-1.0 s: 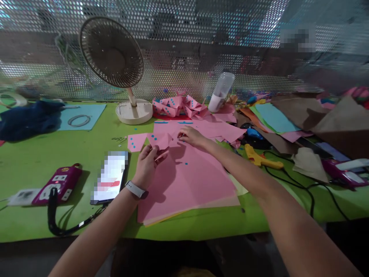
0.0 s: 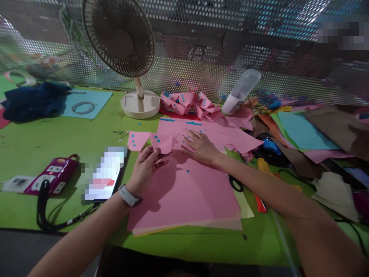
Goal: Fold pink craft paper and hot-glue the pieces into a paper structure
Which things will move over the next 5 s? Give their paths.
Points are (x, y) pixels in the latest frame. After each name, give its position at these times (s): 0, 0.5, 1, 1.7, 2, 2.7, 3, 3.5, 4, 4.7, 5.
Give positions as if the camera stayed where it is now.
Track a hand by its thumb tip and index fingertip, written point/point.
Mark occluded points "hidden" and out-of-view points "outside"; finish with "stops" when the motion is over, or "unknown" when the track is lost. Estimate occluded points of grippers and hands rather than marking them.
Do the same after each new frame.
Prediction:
right hand: (182, 152)/(182, 140) (185, 143)/(183, 135) (188, 140)/(187, 132) (181, 150)/(183, 138) (185, 140)/(185, 133) (186, 139)/(186, 139) (185, 138)/(185, 139) (186, 138)/(185, 138) (187, 139)/(185, 138) (187, 137)/(185, 138) (190, 136)/(189, 137)

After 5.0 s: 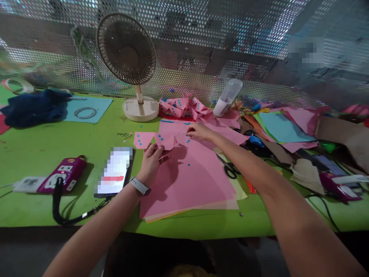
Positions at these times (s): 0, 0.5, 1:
left hand: (166, 146)/(164, 147) (170, 149)/(169, 150) (173, 150)/(172, 150)
right hand: (187, 135)/(187, 136) (177, 147)/(175, 149) (177, 150)/(174, 151)

